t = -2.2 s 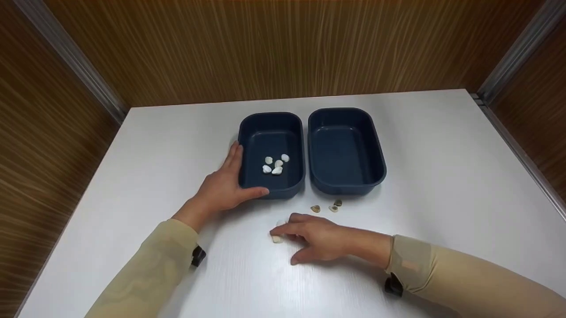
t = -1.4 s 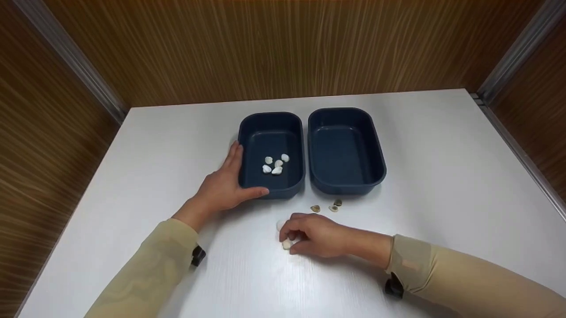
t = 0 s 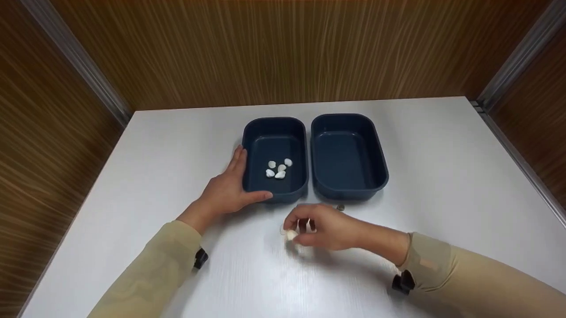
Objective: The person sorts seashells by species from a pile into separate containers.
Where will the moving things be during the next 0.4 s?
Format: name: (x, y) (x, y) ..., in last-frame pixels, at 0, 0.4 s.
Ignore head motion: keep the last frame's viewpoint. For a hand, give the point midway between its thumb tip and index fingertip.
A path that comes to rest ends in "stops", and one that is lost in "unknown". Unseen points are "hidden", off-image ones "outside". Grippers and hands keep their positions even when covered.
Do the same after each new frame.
cream seashell: (291, 235) (290, 196)
right hand: (296, 234) (296, 195)

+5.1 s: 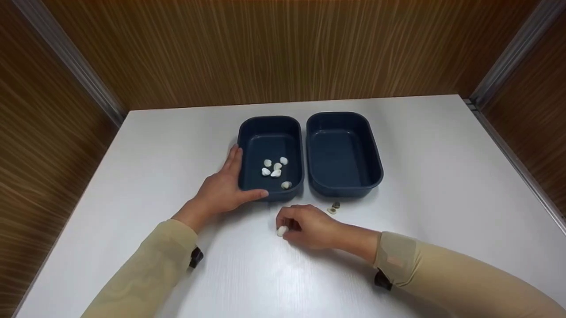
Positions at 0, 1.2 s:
white seashell: (282, 231) (283, 200)
right hand: (289, 229) (288, 199)

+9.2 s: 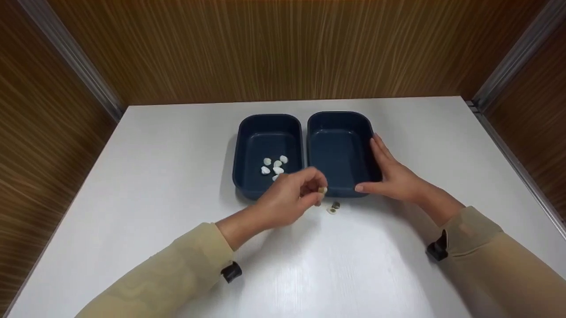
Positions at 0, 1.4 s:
small tan seashell: (323, 190) (337, 140)
left hand: (328, 190) (343, 140)

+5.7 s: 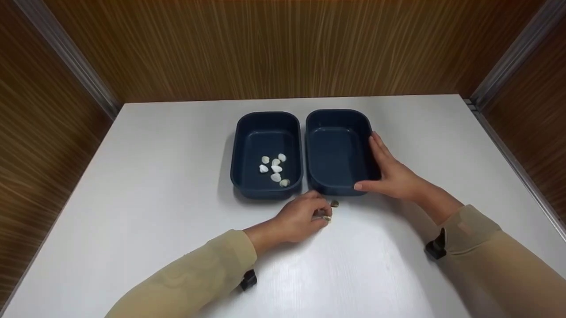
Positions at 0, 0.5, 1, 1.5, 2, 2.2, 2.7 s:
small cream seashell with brown spot: (327, 218) (326, 219) (327, 217) (333, 207) (333, 175) (333, 167) (334, 144)
left hand: (333, 217) (332, 219) (332, 217) (340, 208) (340, 178) (339, 168) (340, 145)

